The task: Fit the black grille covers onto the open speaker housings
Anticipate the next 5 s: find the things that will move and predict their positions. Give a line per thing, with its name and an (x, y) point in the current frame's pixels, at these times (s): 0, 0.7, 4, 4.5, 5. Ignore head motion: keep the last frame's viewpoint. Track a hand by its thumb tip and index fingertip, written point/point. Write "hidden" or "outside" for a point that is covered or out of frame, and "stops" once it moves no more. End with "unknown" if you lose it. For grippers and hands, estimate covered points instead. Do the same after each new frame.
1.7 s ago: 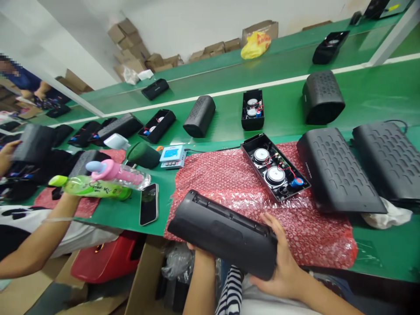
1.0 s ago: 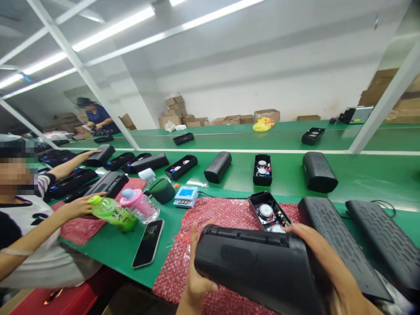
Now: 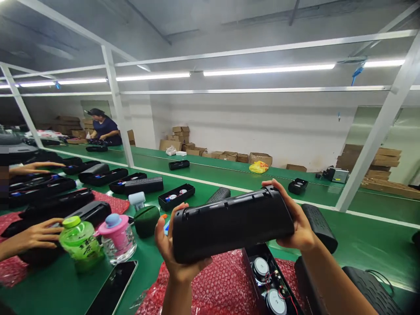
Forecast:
black patterned grille cover: (231, 210) (245, 213) (239, 218) (241, 222) (217, 259)
left hand: (213, 261)/(161, 219) (215, 223)/(202, 202) unknown
right hand: (273, 236)/(271, 182) (273, 195)/(269, 186) (266, 209)/(262, 182) (264, 207)/(262, 188) unknown

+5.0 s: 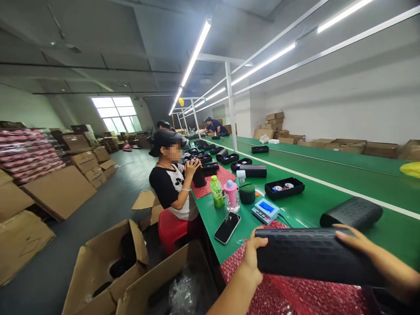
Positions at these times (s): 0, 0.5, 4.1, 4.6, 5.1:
black patterned grille cover: (315, 255) (286, 287) hidden hidden (280, 308)
left hand: (264, 242)/(264, 231) (247, 271)/(239, 253) unknown

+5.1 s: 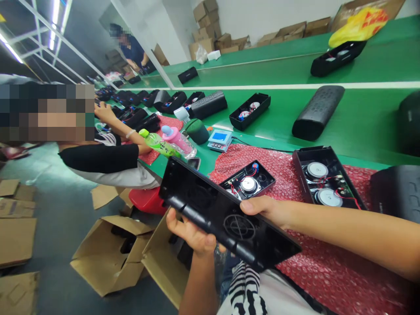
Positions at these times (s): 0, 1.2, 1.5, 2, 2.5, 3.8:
black patterned grille cover: (226, 219) (233, 193) (232, 193) (231, 195) (229, 195) (237, 190)
left hand: (209, 228)/(174, 202) (223, 216)/(196, 186) (224, 217)/(199, 186) (221, 213)/(208, 189) (219, 212)/(208, 188) (237, 184)/(230, 175)
right hand: (243, 203)/(217, 231) (262, 193)/(242, 166) (265, 190)/(243, 167) (263, 191)/(242, 167) (263, 190)/(242, 166) (263, 194)/(243, 172)

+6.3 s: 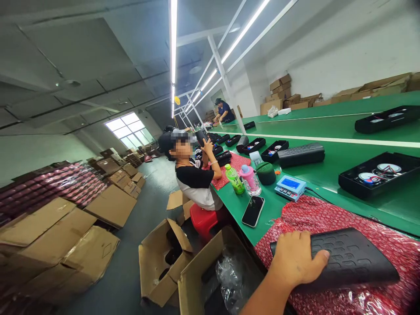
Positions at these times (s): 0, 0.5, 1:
black patterned grille cover: (338, 260) (330, 262) (324, 259)
left hand: (330, 253)/(313, 235) (288, 252)/(275, 237) (288, 271)/(267, 243)

